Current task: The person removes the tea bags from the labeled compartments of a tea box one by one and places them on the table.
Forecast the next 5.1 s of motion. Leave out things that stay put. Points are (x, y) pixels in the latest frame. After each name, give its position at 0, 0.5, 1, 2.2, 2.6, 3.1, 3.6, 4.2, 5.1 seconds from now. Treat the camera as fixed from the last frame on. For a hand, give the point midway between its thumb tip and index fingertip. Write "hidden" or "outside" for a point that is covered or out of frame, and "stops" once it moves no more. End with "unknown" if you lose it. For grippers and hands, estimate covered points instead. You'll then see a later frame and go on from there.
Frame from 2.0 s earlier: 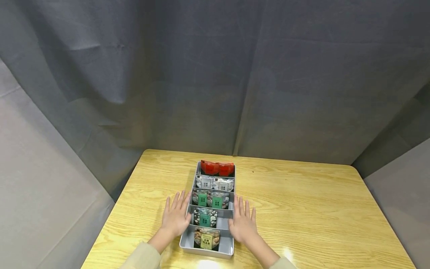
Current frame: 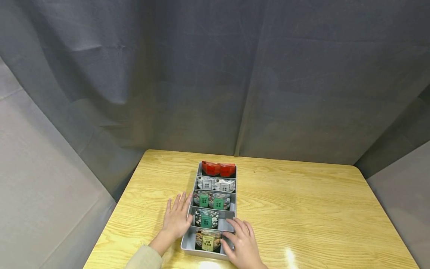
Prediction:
yellow-label tea bag: (208, 241) (203, 241) (198, 241) (197, 243) (200, 242) (209, 232) (226, 209) (255, 194) (253, 201)
right hand: (228, 235) (223, 235) (218, 235) (212, 240) (214, 236) (225, 226) (244, 204) (271, 191) (264, 190)

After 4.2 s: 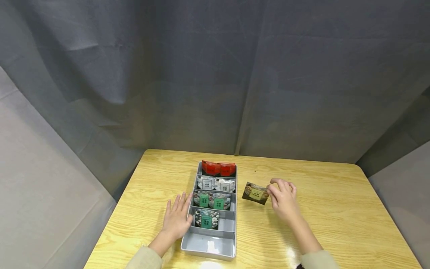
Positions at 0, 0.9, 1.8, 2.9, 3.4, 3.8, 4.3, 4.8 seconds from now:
yellow-label tea bag: (255, 194) (254, 200) stops
right hand: (272, 190) (265, 189) (265, 192) (233, 202) (226, 215) (222, 215) (217, 217) (222, 217)

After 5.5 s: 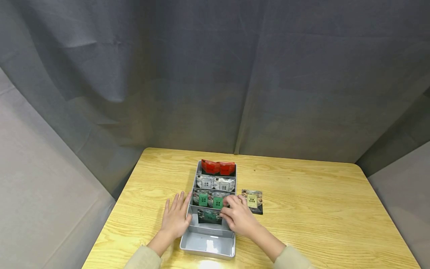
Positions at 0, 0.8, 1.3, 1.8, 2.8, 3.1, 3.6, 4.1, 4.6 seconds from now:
teal-label tea bag: (210, 216) (239, 198) (270, 198) (280, 205) (275, 204) stops
right hand: (227, 213) (258, 197) (288, 195) (296, 197) (287, 194) (287, 195) (290, 194) (276, 183) (251, 188)

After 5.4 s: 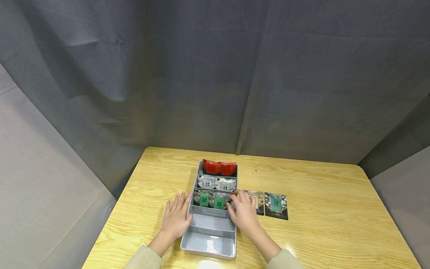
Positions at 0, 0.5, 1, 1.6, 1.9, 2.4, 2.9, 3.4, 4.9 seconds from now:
green-label tea bag: (219, 201) (219, 201) (217, 200) (211, 201) (211, 201) (215, 201) (232, 191) (271, 184) (301, 209)
right hand: (234, 199) (237, 198) (234, 198) (225, 199) (226, 201) (229, 199) (247, 188) (286, 183) (315, 206)

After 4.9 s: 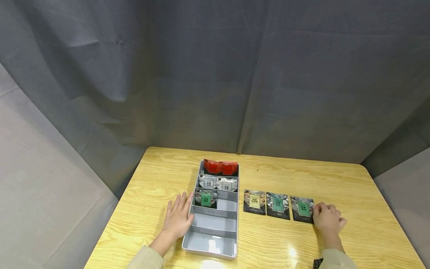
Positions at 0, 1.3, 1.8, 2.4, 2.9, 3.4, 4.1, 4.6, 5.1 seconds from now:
green-label tea bag: (206, 199) (206, 199) (206, 199) (206, 199) (206, 199) (206, 197) (206, 199) (216, 193) (247, 184)
right hand: (318, 205) (298, 192) (262, 190) (230, 196) (224, 197) (222, 196) (221, 196) (231, 186) (264, 177)

